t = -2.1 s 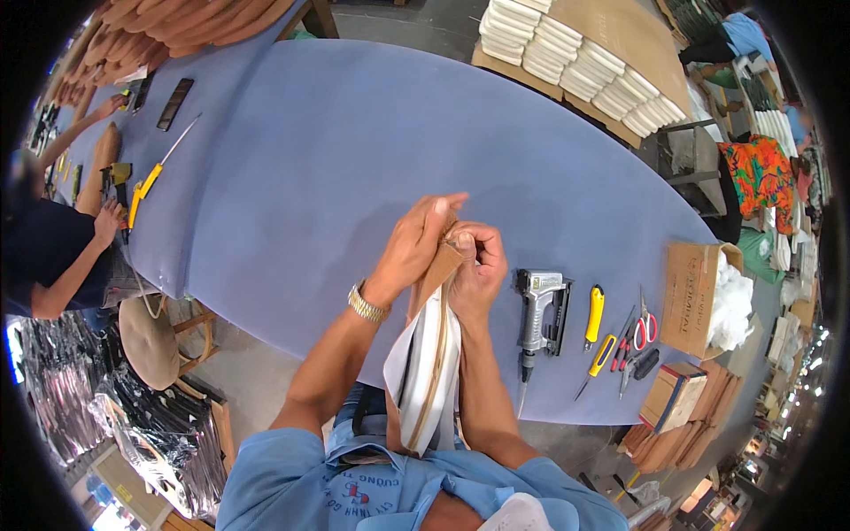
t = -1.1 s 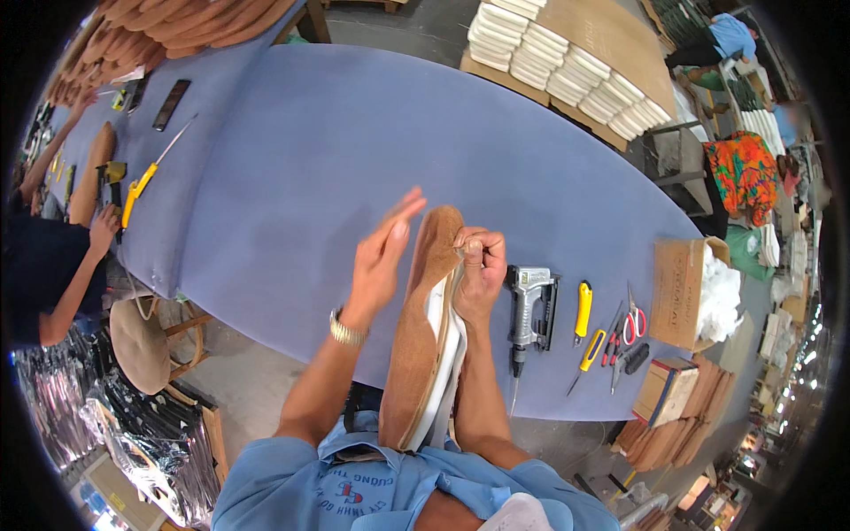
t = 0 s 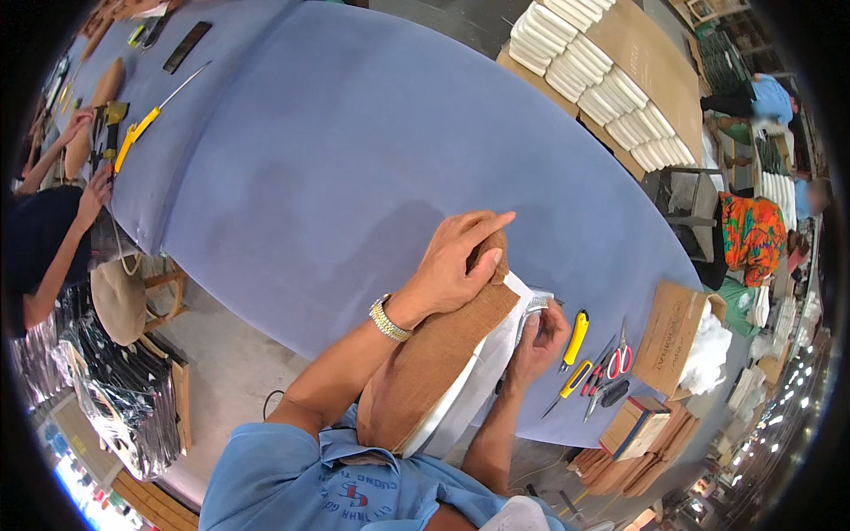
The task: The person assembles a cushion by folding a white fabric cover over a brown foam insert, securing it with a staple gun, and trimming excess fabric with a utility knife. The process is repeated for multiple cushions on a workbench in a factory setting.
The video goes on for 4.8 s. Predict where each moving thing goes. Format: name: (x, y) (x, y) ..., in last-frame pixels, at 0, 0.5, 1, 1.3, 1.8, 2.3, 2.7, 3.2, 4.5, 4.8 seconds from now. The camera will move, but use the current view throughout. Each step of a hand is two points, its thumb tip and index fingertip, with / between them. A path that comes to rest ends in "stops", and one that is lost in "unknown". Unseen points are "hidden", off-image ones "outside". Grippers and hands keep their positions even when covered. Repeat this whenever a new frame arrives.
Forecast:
brown fabric-covered cushion with white lining: (445, 345) (435, 346) (439, 341) (440, 337) (439, 322) (438, 318) (435, 326) (430, 323) (289, 467) (287, 478)
silver pneumatic staple gun: (537, 313) (555, 332) (539, 314) (537, 309) (532, 303) (530, 302) (533, 296) (537, 299) (481, 400) (481, 400)
left hand: (494, 255)/(511, 215) (484, 254)/(499, 205) (478, 269)/(496, 204) (474, 273)/(496, 204) (512, 209)/(496, 243) (513, 204)/(489, 243) (514, 202)/(491, 240) (496, 197)/(464, 199) (300, 497)/(251, 423) (305, 485)/(243, 450)
right hand: (524, 315)/(545, 304) (545, 328)/(574, 301) (527, 336)/(531, 259) (531, 334)/(519, 253) (521, 329)/(511, 245) (514, 327)/(506, 239) (517, 319)/(512, 236) (524, 311)/(548, 282) outside/(329, 438) outside/(367, 446)

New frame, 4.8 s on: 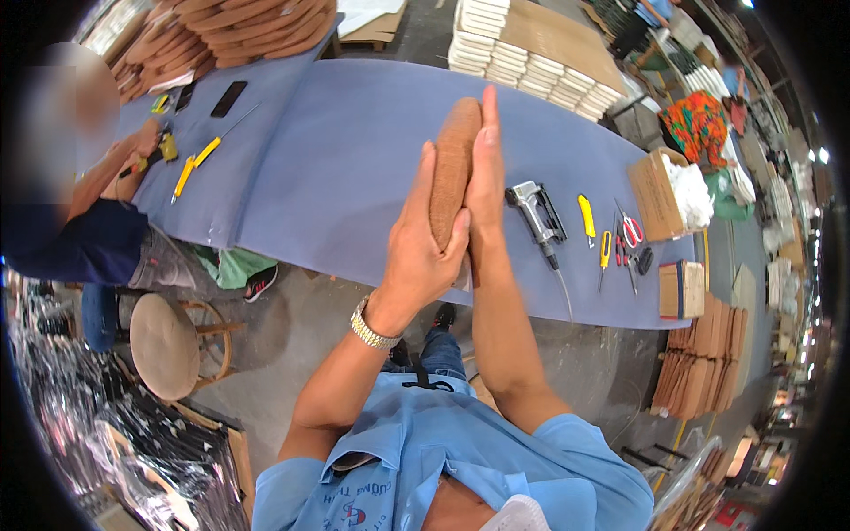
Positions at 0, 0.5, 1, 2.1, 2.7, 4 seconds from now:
brown fabric-covered cushion with white lining: (453, 173) (464, 191) (353, 243) (421, 208) (520, 199) (449, 164)
left hand: (460, 213)/(425, 149) (470, 236)/(431, 163) (322, 292)/(260, 241) (413, 233)/(398, 201) (544, 95)/(536, 125) (421, 204)/(431, 205)
right hand: (493, 124)/(487, 93) (649, 135)/(624, 84) (394, 240)/(400, 203) (470, 177)/(462, 170) (545, 208)/(553, 171) (485, 173)/(478, 189)

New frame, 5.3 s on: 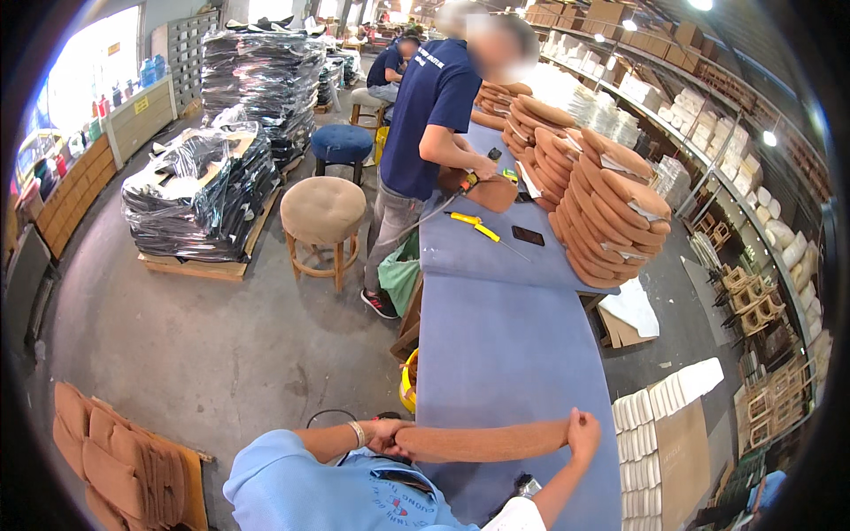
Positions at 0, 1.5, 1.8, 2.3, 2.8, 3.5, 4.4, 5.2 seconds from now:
brown fabric-covered cushion with white lining: (481, 442) (497, 442) (504, 438) (478, 445) (500, 432) (499, 435) (510, 414) (514, 401)
left hand: (418, 422)/(423, 442) (443, 462)/(455, 430) (462, 468)/(482, 426) (557, 409)/(560, 379) (451, 456)/(466, 416) (464, 393)/(461, 393) (437, 417)/(438, 403) (437, 418)/(455, 398)
right hand: (574, 417)/(576, 421) (523, 448)/(521, 448) (536, 437)/(517, 450) (529, 439)/(512, 447) (533, 437)/(513, 449) (541, 462)/(535, 458) (462, 420)/(464, 423) (453, 412)/(457, 420)

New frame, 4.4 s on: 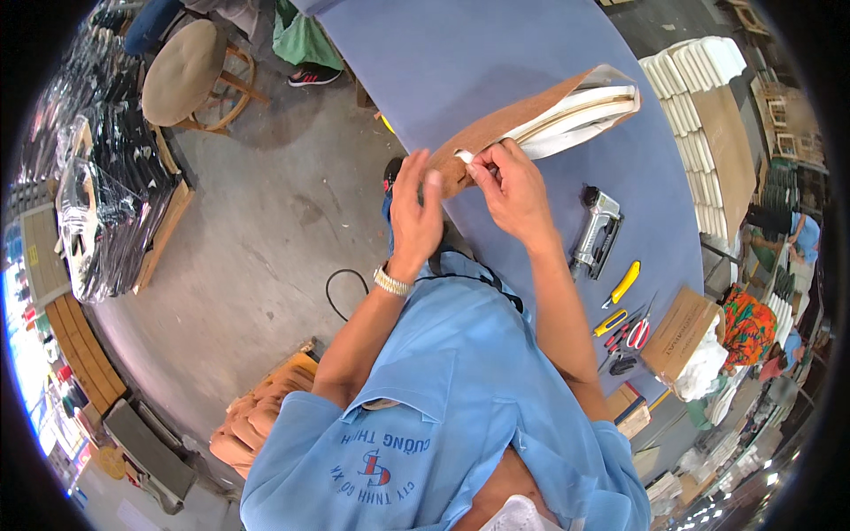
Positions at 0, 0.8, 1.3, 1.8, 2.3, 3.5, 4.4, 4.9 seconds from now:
brown fabric-covered cushion with white lining: (534, 126) (530, 106) (538, 107) (530, 99) (523, 101) (535, 125) (528, 135) (532, 128)
silver pneumatic staple gun: (596, 231) (596, 231) (596, 231) (596, 231) (596, 231) (550, 234) (473, 219) (477, 207)
left hand: (440, 174)/(431, 151) (441, 176)/(445, 138) (431, 173)/(446, 137) (429, 169)/(429, 135) (430, 154)/(426, 136) (462, 176)/(444, 141) (440, 204)/(444, 146) (434, 196)/(443, 141)
right hand: (473, 166)/(479, 166) (455, 159)/(466, 166) (442, 161)/(460, 162) (440, 155)/(444, 166) (435, 164)/(438, 170) (527, 246)/(542, 209) (453, 236)/(473, 181) (467, 226)/(475, 174)

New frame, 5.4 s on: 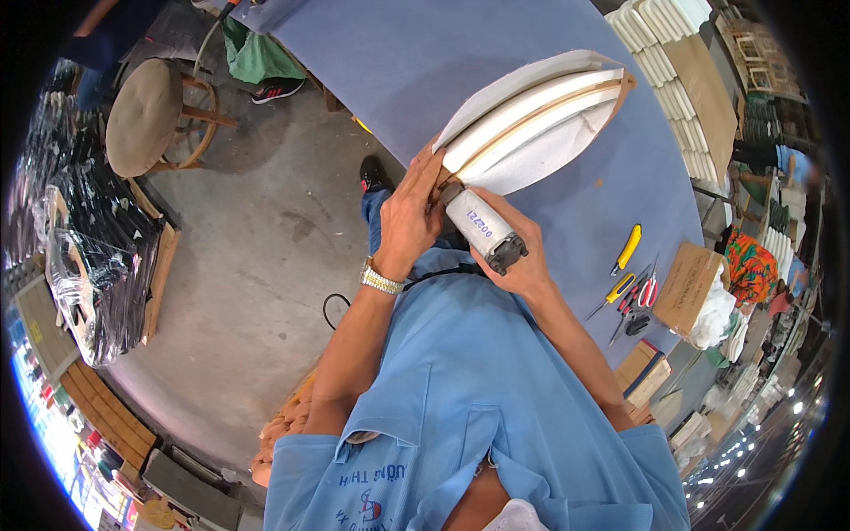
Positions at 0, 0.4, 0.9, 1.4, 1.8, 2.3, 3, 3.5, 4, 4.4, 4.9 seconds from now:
brown fabric-covered cushion with white lining: (531, 126) (527, 134) (532, 133) (529, 118) (561, 148) (575, 93) (542, 194) (574, 197) (576, 199) (576, 204) (572, 205)
silver pneumatic staple gun: (481, 227) (475, 241) (479, 237) (574, 230) (579, 256) stops
yellow utility knife: (628, 248) (628, 248) (628, 248) (628, 248) (628, 248) (628, 248) (628, 248) (622, 249) (651, 242) (656, 216) (643, 208)
left hand: (435, 200)/(441, 148) (439, 210)/(440, 159) (438, 213)/(443, 163) (439, 179)/(431, 143) (491, 117)/(544, 91) (561, 112)/(547, 86) (589, 118)/(597, 112) (605, 135)/(617, 132) (612, 148)/(614, 139) (616, 148)/(619, 142) (613, 148)/(610, 144)
right hand: (473, 240)/(473, 190) (463, 264)/(473, 197) (470, 260)/(475, 197) (563, 237)/(579, 220) (606, 190)/(639, 152) (636, 145)/(606, 153) (585, 191)/(566, 199) (611, 252)/(627, 260) (642, 232)/(643, 233) (645, 194)/(651, 189) (627, 182)/(638, 180)

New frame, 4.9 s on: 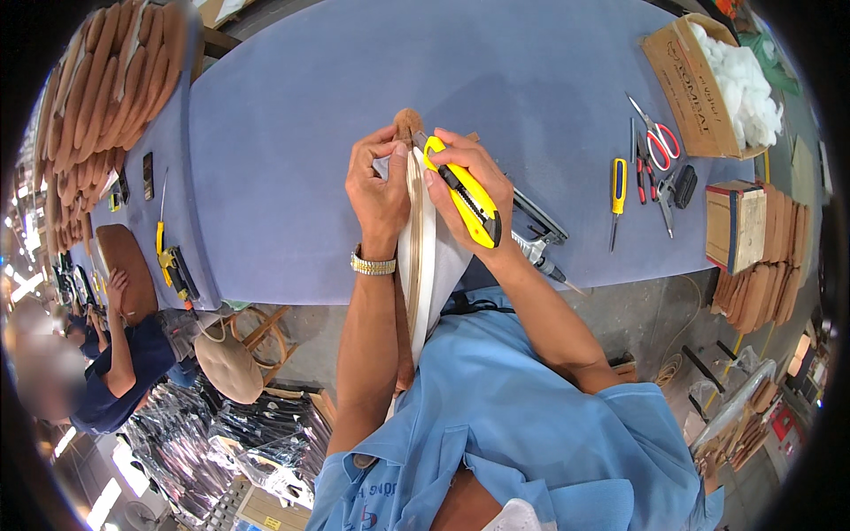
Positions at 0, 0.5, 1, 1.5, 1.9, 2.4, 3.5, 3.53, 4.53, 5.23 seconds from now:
yellow utility knife: (461, 190) (451, 197) (451, 204) (478, 197) (456, 198) (457, 202) (449, 209) (449, 213) (541, 153) (508, 202)
left hand: (402, 147)/(397, 145) (401, 144)/(397, 144) (402, 146)/(398, 144) (388, 152)/(385, 149) (395, 153)/(389, 154) (398, 155)/(395, 154) (399, 162)/(396, 163) (398, 162)/(395, 164) (354, 178)/(356, 175) (417, 299)/(384, 269)
right hand: (430, 176)/(438, 157) (425, 180)/(432, 167) (423, 190)/(429, 176) (441, 176)/(448, 161) (425, 181)/(430, 166) (428, 183)/(433, 171) (422, 192)/(429, 180) (422, 194)/(429, 183) (522, 158)/(534, 151) (412, 222)/(418, 221)

